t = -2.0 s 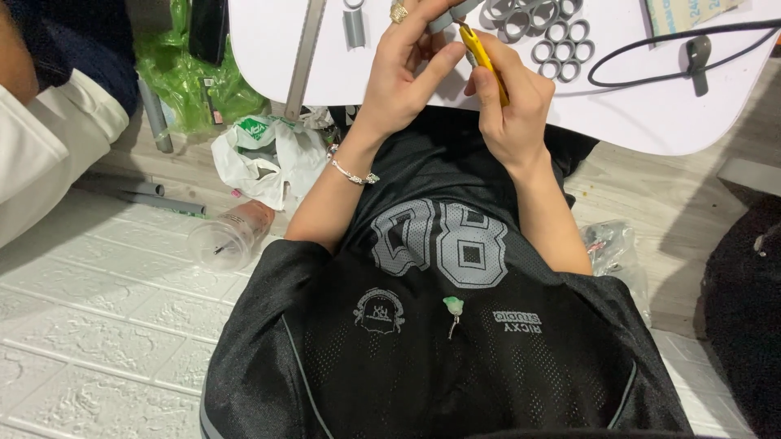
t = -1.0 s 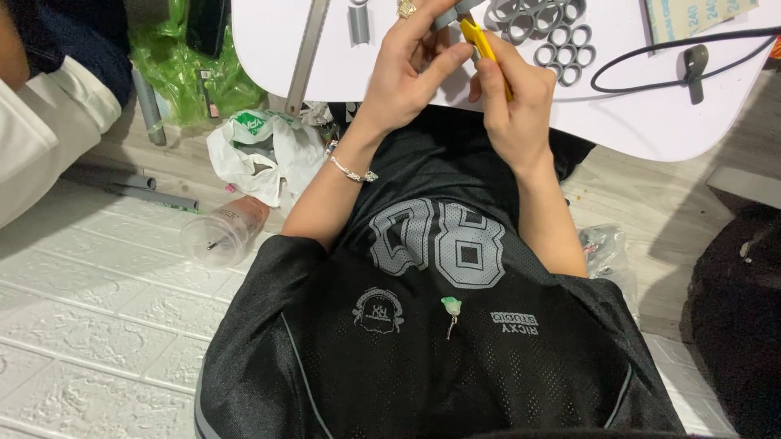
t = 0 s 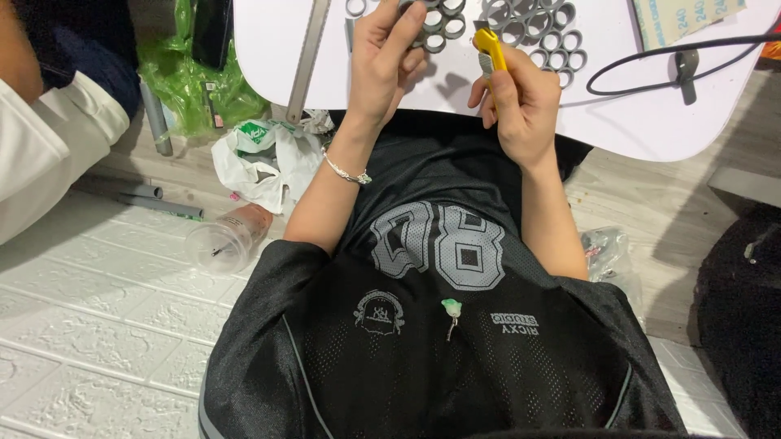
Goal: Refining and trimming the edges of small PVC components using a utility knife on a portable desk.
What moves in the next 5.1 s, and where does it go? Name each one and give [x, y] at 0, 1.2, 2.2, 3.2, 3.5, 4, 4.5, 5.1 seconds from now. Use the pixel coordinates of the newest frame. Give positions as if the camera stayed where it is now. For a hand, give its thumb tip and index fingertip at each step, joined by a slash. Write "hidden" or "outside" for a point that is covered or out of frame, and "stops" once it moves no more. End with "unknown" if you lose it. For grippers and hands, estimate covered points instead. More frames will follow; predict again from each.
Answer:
yellow utility knife: [492, 54] [494, 53] [481, 71] stops
gray PVC ring cluster: [437, 18] [451, 29] [451, 41] [462, 28] [461, 29] [456, 33] stops
left hand: [418, 18]/[434, 5] [447, 56]/[441, 22] [461, 54]/[447, 39] [457, 73]/[449, 57] [461, 66]/[451, 56] [467, 68]/[445, 60] [472, 73]/[445, 64] [471, 70]/[437, 63]
right hand: [497, 69]/[478, 43] [493, 71]/[485, 37] [477, 87]/[468, 64] [465, 88]/[476, 51] [467, 87]/[475, 50] [470, 87]/[474, 53] [473, 89]/[469, 55] [475, 81]/[465, 63]

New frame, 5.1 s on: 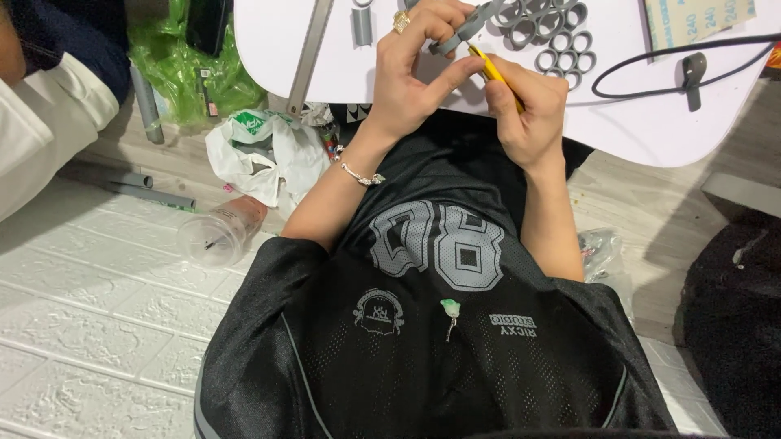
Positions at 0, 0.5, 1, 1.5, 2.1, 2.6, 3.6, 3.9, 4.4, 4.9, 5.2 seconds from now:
yellow utility knife: [494, 74] [497, 74] [497, 72] [498, 58] [500, 55] [498, 57] [494, 74] [492, 77] [492, 79] [493, 76] [513, 72]
gray PVC ring cluster: [467, 27] [464, 23] [464, 27] [475, 22] [474, 19] [473, 19] [475, 22] [475, 24] [473, 27] [470, 28] [446, 14]
left hand: [483, 68]/[450, 60] [486, 61]/[448, 55] [486, 61]/[449, 57] [485, 60]/[462, 52] [483, 57]/[460, 52] [481, 57]/[464, 45] [467, 61]/[467, 49] [469, 67]/[467, 49] [468, 67]/[460, 52] [472, 65]/[461, 55] [452, 38]/[440, 31]
right hand: [486, 79]/[476, 60] [492, 76]/[477, 64] [494, 76]/[475, 71] [501, 69]/[479, 61] [504, 66]/[481, 74] [501, 69]/[482, 85] [476, 83]/[488, 43] [471, 85]/[491, 39] [472, 88]/[490, 43] [471, 85]/[494, 39] [495, 84]/[508, 36]

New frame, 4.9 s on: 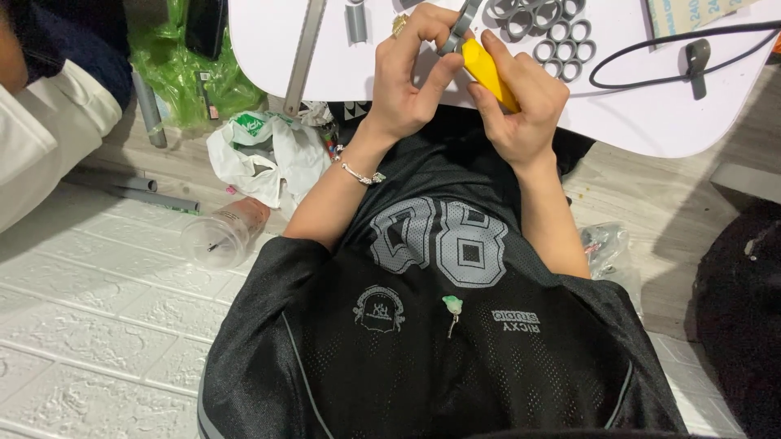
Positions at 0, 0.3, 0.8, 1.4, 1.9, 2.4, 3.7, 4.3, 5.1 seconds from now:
yellow utility knife: [487, 72] [507, 67] [497, 63] [494, 62] [491, 62] stops
gray PVC ring cluster: [461, 24] [437, 11] [437, 19] [443, 19] [444, 25] [452, 27] [451, 32] [448, 34] [440, 32]
left hand: [464, 61]/[453, 52] [444, 35]/[431, 28] [439, 29]/outside [442, 28]/[447, 1] [456, 41]/[460, 9] [463, 52]/[465, 14] [461, 46]/[469, 21] [459, 48]/[466, 19] [458, 40]/[459, 18]
right hand: [466, 82]/[487, 35] [488, 80]/[501, 31] [477, 74]/[495, 28] [474, 73]/[494, 26] [472, 71]/[496, 27] [471, 69]/[496, 32] stops

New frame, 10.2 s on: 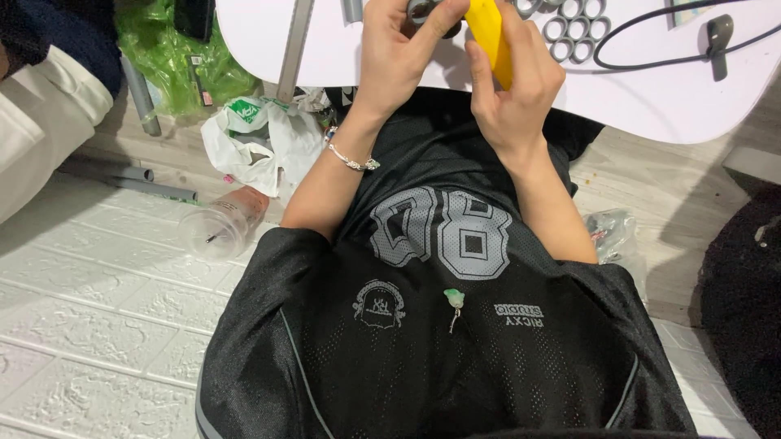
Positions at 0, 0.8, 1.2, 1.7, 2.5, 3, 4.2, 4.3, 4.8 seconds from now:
yellow utility knife: [489, 35] [486, 33] [481, 35] [477, 35] [522, 25] [504, 42] [509, 44] stops
left hand: [462, 10]/outside [457, 13]/outside [453, 13]/outside [449, 10]/outside [457, 11]/outside [457, 16]/outside [474, 32]/outside stops
right hand: [468, 40]/outside [467, 39]/outside [463, 41]/outside [455, 34]/outside [508, 41]/[514, 2] [489, 53]/[508, 5] [490, 57]/[512, 5] [491, 58]/[510, 8] [492, 54]/[515, 4]

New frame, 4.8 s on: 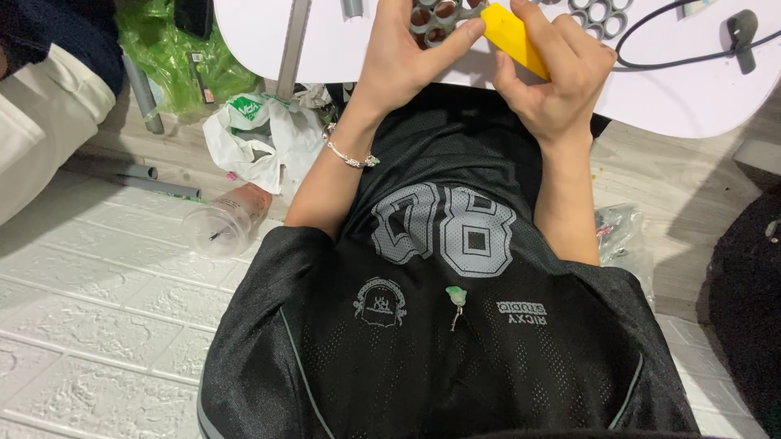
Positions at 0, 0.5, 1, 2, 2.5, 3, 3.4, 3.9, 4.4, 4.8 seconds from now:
yellow utility knife: [514, 39] [518, 37] [510, 42] [518, 43] [520, 44] [521, 42] [526, 43] [526, 43] [531, 38] [532, 38]
left hand: [479, 31]/outside [482, 30]/outside [478, 34]/outside [481, 36]/outside [483, 38]/outside [482, 38]/outside [486, 44]/[477, 11] [488, 53]/[476, 7] [488, 55]/[477, 12] [489, 55]/[476, 14]

